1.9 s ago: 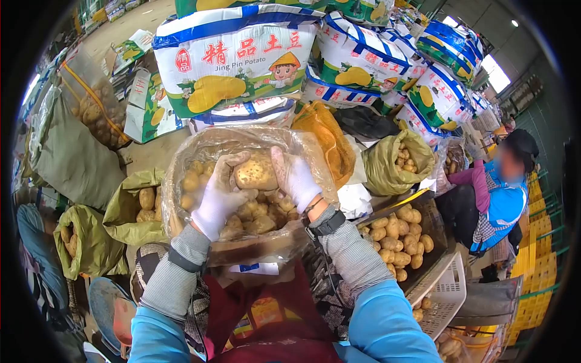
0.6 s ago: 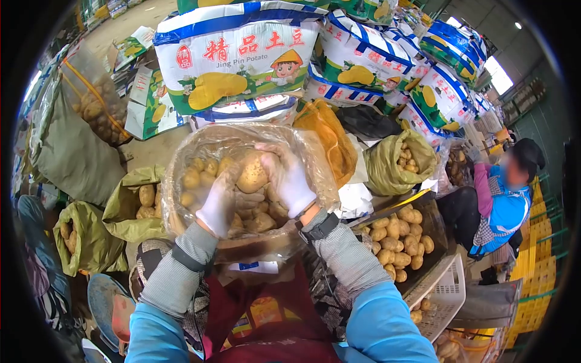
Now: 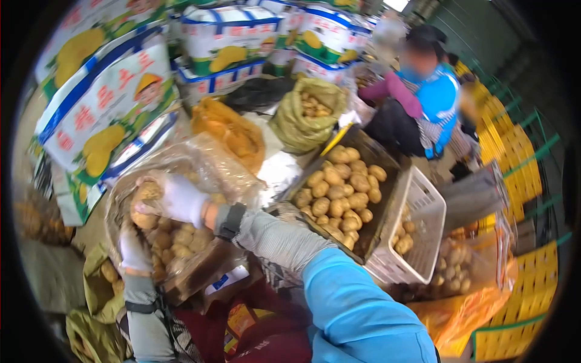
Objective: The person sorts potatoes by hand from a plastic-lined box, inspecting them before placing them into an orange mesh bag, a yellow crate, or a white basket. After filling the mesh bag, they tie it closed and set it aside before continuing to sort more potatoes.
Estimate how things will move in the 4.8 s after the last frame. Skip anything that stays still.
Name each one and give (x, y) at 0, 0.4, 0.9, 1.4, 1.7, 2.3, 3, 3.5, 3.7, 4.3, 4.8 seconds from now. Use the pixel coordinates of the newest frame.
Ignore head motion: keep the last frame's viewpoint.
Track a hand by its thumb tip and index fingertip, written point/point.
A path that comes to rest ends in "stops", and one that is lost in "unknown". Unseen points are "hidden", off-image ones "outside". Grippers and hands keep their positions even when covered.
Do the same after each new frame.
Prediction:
large oval potato: (145, 203) (319, 182) hidden hidden hidden hidden hidden hidden hidden hidden hidden
muddy brown potato: hidden hidden hidden hidden (116, 236) (104, 239) (112, 244) (109, 239) (110, 232) (107, 244) (116, 240)
rounded brown potato: hidden hidden hidden hidden hidden hidden (139, 216) (97, 231) (99, 227) (97, 240) (105, 228)
left hand: (130, 213)/(142, 204) (124, 223)/(129, 211) (91, 230)/(98, 217) (88, 236)/(95, 227) (102, 235)/(108, 225) (89, 234)/(96, 227) (94, 232)/(101, 226) (89, 228)/(107, 222) (89, 223)/(109, 218) (86, 237)/(107, 231) (102, 223)/(113, 219)
right hand: (146, 204)/(148, 177) (326, 163)/(325, 165) (194, 152)/(196, 151) (152, 204)/(154, 202) (139, 202)/(139, 198) (164, 195)/(166, 203) (140, 225)/(137, 214) (171, 187)/(180, 176) (179, 184)/(182, 173) (181, 182)/(189, 180) (168, 180)/(170, 186)

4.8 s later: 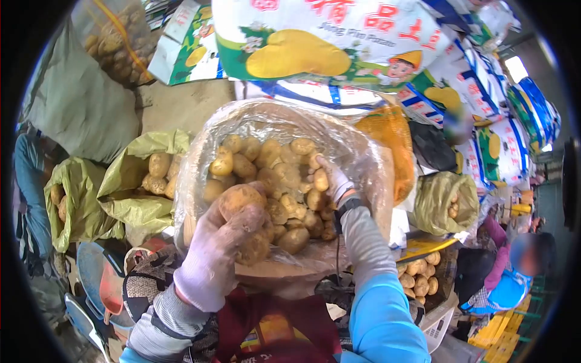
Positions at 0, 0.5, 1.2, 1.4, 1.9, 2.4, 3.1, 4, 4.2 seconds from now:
muddy brown potato: (253, 245) (290, 239) (426, 340) (446, 351) (470, 362) hidden hidden hidden hidden
rounded brown potato: (241, 203) (312, 227) (452, 324) (471, 336) (494, 348) hidden hidden hidden hidden
handful of small potatoes: (319, 172) (484, 228) (470, 245) hidden hidden hidden hidden hidden hidden
yellow potato: hidden hidden hidden hidden hidden hidden hidden (295, 180) (338, 240)
left hand: (251, 205)/(260, 191) (322, 236)/(329, 219) (348, 261)/(353, 234) (342, 235)/(348, 227) (330, 226)/(341, 223) (311, 231)/(311, 226) (192, 178)/(229, 171) (231, 194)/(240, 163) (339, 249)/(335, 204)
right hand: (320, 156)/(314, 160) (499, 230)/(488, 222) (481, 236)/(477, 227) (396, 268)/(421, 230) (493, 359)/(498, 339) unknown

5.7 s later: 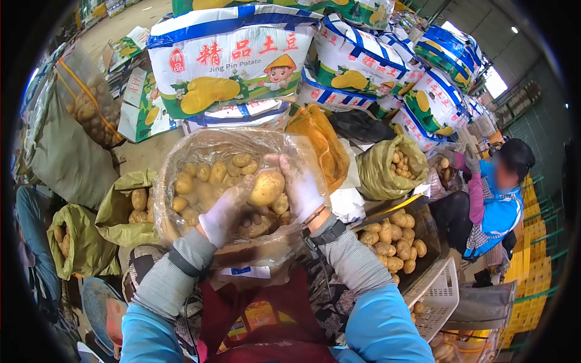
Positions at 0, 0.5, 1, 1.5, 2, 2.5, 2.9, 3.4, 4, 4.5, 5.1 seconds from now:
left hand: (248, 176)/(268, 192) (265, 191)/(266, 200) (204, 186)/(212, 172) (177, 171)/(184, 155) (195, 167)/(204, 159) (253, 205)/(243, 165) (231, 173)/(254, 178) (237, 180)/(247, 173) (241, 173)/(259, 181) (190, 169)/(214, 176) (167, 155)/(199, 163)
right hand: (276, 161)/(269, 154) (275, 166)/(272, 159) (356, 196)/(352, 194) (258, 194)/(263, 182) (246, 168)/(256, 168) (243, 185)/(260, 161) (244, 172)/(254, 153) (255, 165)/(256, 156) (246, 188)/(254, 166) (379, 189)/(381, 193) (269, 180)/(270, 176)

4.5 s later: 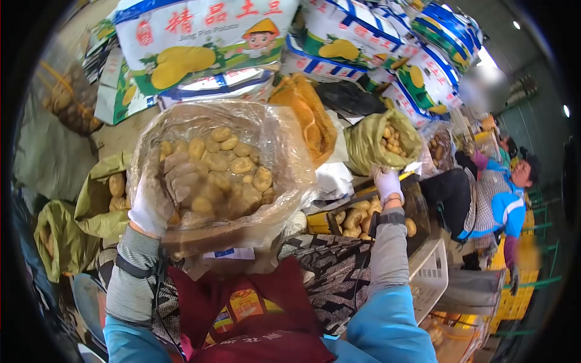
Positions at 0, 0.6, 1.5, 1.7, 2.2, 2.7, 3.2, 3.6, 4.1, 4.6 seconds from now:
round muddy potato: hidden hidden (215, 171) (213, 170) (197, 156) (198, 153) (194, 166) (201, 164) (195, 161) (229, 149)
left hand: (155, 150)/(183, 156) (130, 137)/(166, 143) (203, 161)/(220, 150) (206, 163)/(223, 152) (183, 149)/(198, 135) (184, 154)/(197, 136) (181, 149)/(198, 142) (194, 169)/(204, 154) (179, 153)/(197, 143) (231, 151)/(236, 139)
right hand: (370, 166)/(372, 170) (250, 155)/(252, 151) (205, 170)/(233, 146) (205, 180)/(229, 154) (236, 137)/(245, 132) (202, 178)/(211, 141) (197, 188)/(196, 148) (231, 134)/(224, 133) (317, 121)/(330, 118) (315, 107)/(301, 107)

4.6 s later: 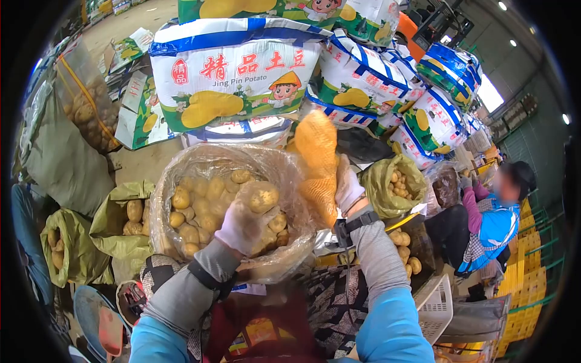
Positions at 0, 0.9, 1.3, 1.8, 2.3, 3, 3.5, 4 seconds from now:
round muddy potato: (261, 197) (267, 197) (270, 197) (267, 198) (265, 199) (263, 209) (256, 204) (248, 199)
orange mesh bag: (318, 165) (278, 189) (290, 210) (265, 199) (276, 203) (275, 209) (262, 209) (324, 178)
left hand: (263, 200)/(266, 188) (273, 203)/(272, 183) (279, 207)/(278, 185) (258, 203)/(268, 188) (271, 215)/(265, 176) (259, 200)/(273, 190) (246, 189)/(272, 189) (248, 203)/(259, 187)
right hand: (332, 158)/(319, 158) (275, 179)/(279, 173) (310, 161)/(303, 161) (266, 183)/(272, 175) (275, 183)/(281, 173) (279, 178)/(267, 173) (262, 187)/(274, 174) (365, 135)/(355, 137)

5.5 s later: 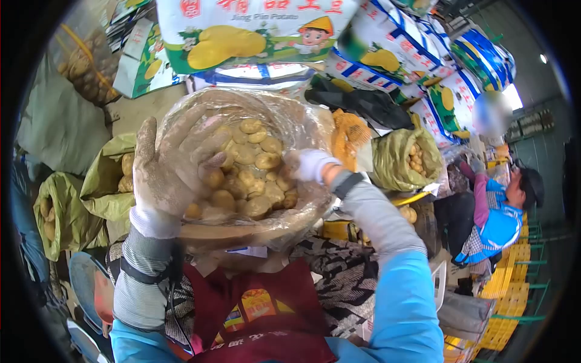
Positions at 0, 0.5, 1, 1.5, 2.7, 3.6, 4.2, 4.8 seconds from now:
large oblong potato: hidden hidden hidden (256, 174) (275, 159) (443, 202) (410, 262) hidden
left hand: (148, 119)/(204, 108) (125, 118)/(175, 103) (131, 121)/(180, 107) (237, 152)/(248, 141) (235, 133)/(261, 129) (246, 156)/(262, 142) (199, 146)/(218, 138) (157, 138)/(180, 128)
right hand: (296, 173)/(293, 156) (281, 169)/(283, 166) (293, 186)/(292, 174) (267, 171)/(259, 147) (272, 173)/(284, 134) (434, 190)/(439, 165) (441, 230)/(440, 235) (264, 216)/(255, 202)

